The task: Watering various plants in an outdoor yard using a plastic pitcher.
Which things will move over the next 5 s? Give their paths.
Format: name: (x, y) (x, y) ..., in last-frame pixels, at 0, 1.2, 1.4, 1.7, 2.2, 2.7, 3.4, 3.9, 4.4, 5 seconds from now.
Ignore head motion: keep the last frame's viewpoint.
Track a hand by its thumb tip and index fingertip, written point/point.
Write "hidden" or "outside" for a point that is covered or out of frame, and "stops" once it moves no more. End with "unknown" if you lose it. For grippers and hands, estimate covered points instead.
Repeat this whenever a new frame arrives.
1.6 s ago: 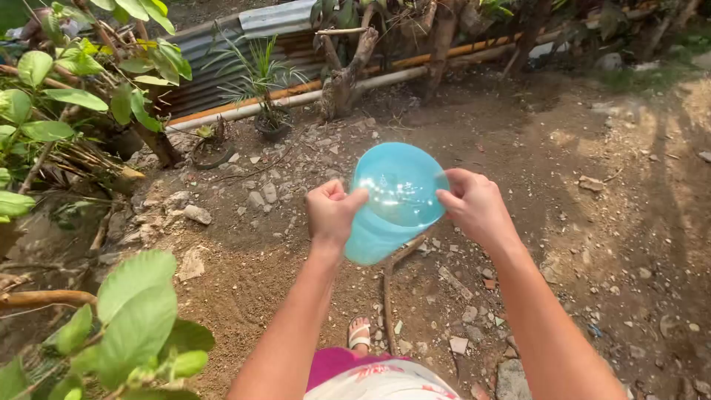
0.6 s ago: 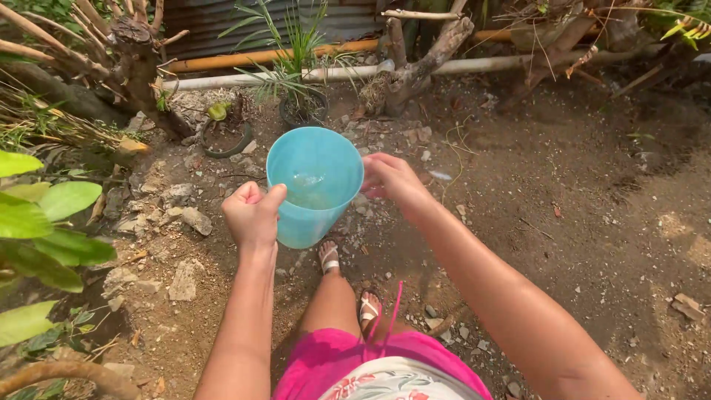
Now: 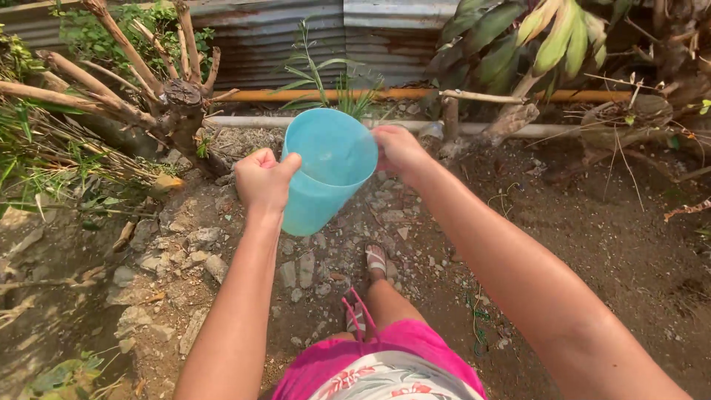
translucent blue plastic pitcher: (325, 170) (307, 52) (302, 46) (295, 38) (296, 34) (294, 31) (292, 31) (289, 25) (290, 22) (296, 37)
left hand: (293, 162)/(269, 179) (283, 50)/(264, 54) (280, 45)/(261, 48) (273, 35)/(253, 38) (281, 29)/(260, 33) (278, 27)/(257, 31) (277, 23)/(258, 28) (274, 14)/(254, 19) (277, 12)/(256, 16) (280, 33)/(257, 36)
right hand: (366, 131)/(363, 134) (344, 45)/(345, 50) (338, 38)/(340, 47) (331, 38)/(333, 50) (340, 39)/(340, 51) (340, 29)/(337, 42) (341, 42)/(340, 51) (338, 31)/(334, 42) (339, 23)/(339, 37) (334, 29)/(335, 40)

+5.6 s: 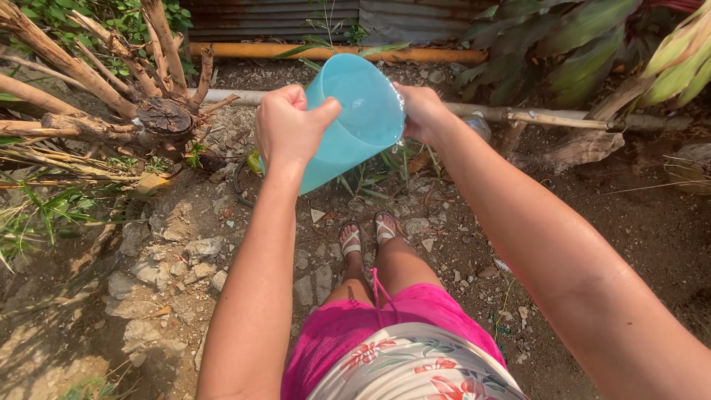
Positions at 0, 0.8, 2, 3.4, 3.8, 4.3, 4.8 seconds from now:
translucent blue plastic pitcher: (348, 123) (331, 142) (327, 159) (326, 149) (321, 161) (320, 159) (323, 166)
left hand: (327, 106)/(292, 123) (307, 134)/(278, 152) (300, 162)/(275, 182) (312, 136)/(283, 158) (303, 143)/(273, 162) (306, 142)/(275, 163) (330, 135)/(300, 159)
right hand: (394, 78)/(385, 100) (338, 152)/(329, 119) (355, 119)/(361, 118) (372, 108)/(374, 101) (351, 111)/(367, 111) (398, 77)/(388, 95) (389, 98)/(396, 118)

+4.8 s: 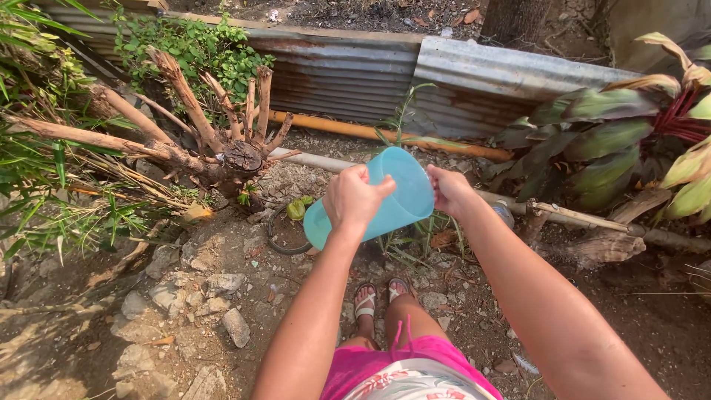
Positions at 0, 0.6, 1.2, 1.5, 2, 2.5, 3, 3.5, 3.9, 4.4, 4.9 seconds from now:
translucent blue plastic pitcher: (378, 200) (348, 184) (223, 230) (192, 217) (176, 209) (165, 223) (154, 216) (139, 221) (140, 216) (148, 206) (135, 212)
left hand: (388, 178)/(362, 191) (330, 177)/(296, 197) (207, 216)/(177, 245) (179, 203)/(150, 232) (157, 192)/(133, 221) (146, 205)/(122, 237) (138, 194)/(109, 229) (123, 195)/(91, 228) (131, 186)/(100, 217) (132, 179)/(112, 205) (123, 183)/(89, 213)
right hand: (432, 164)/(436, 180) (379, 139)/(378, 151) (267, 170)/(275, 177) (244, 167)/(249, 175) (237, 158)/(246, 166) (243, 169)/(246, 175) (228, 167)/(231, 181) (229, 170)/(235, 180) (234, 170)/(241, 173) (216, 164)/(223, 171) (218, 159)/(223, 170)

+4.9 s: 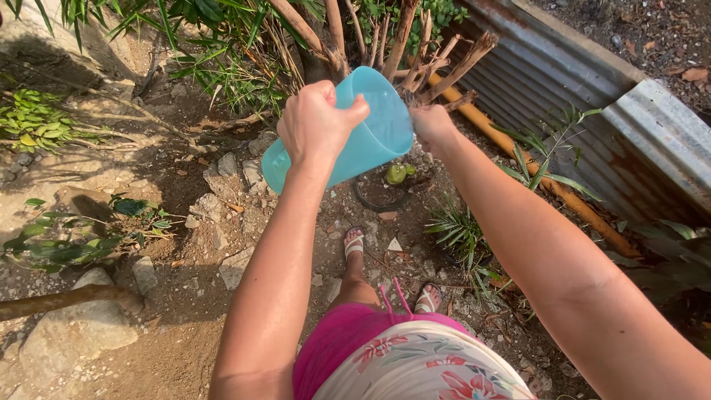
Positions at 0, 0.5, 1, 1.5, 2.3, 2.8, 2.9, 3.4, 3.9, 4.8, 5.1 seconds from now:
translucent blue plastic pitcher: (350, 132) (348, 121) (320, 88) (277, 164) (205, 104) (215, 57) (218, 49) (204, 30) (225, 51) (171, 73) (180, 152)
left hand: (354, 99)/(321, 114) (344, 88)/(308, 109) (299, 82)/(271, 100) (265, 155)/(251, 172) (194, 71)/(172, 84) outside outside outside outside (146, 63)/(133, 66) (161, 147)/(147, 139)
right hand: (411, 109)/(410, 123) (394, 97)/(401, 112) (335, 37)/(324, 48) (286, 130)/(286, 128) (271, 57)/(279, 53) outside outside outside (263, 4)/(272, 2) (209, 2)/(216, 8) (176, 139)/(177, 150)

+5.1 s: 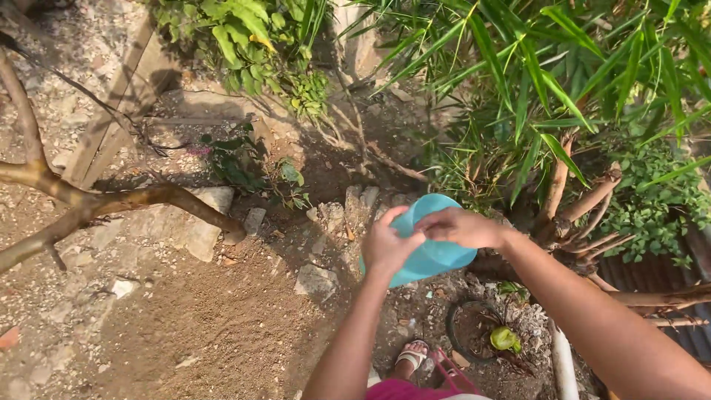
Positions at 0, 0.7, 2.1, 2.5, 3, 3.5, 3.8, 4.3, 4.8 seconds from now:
translucent blue plastic pitcher: (428, 244) (361, 261) (500, 247) (519, 218) (574, 321) outside outside outside (622, 253)
left hand: (423, 234)/(411, 211) (354, 261)/(332, 246) (502, 189)/(473, 191) (505, 215)/(503, 203) (602, 355)/(604, 337) outside/(689, 105) outside outside (516, 152)/(523, 163)
right hand: (432, 232)/(419, 233) (371, 184)/(368, 174) (641, 42)/outside (556, 231)/(516, 251) (603, 345)/(566, 359) outside outside outside outside

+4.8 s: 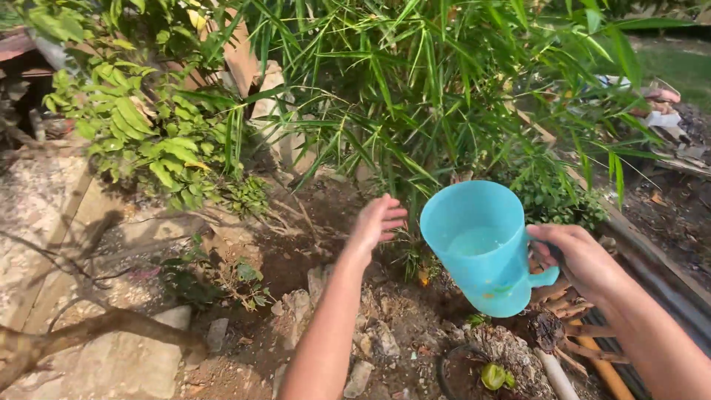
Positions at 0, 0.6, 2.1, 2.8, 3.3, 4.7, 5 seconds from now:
translucent blue plastic pitcher: (482, 247) (360, 296) (340, 246) (246, 103) (333, 304) (95, 265) (168, 284)
left hand: (388, 198)/(401, 204) (329, 271)/(327, 283) (301, 223)/(298, 225) (149, 94)/(171, 103) (282, 308)/(287, 309) (12, 270)/(39, 266) (121, 272)/(129, 277)
right hand: (538, 230)/(542, 254) (367, 280)/(376, 292) (299, 208)/(315, 212) (277, 78)/(284, 96) (337, 269)/(354, 287) (94, 234)/(112, 243) (172, 256)/(192, 266)

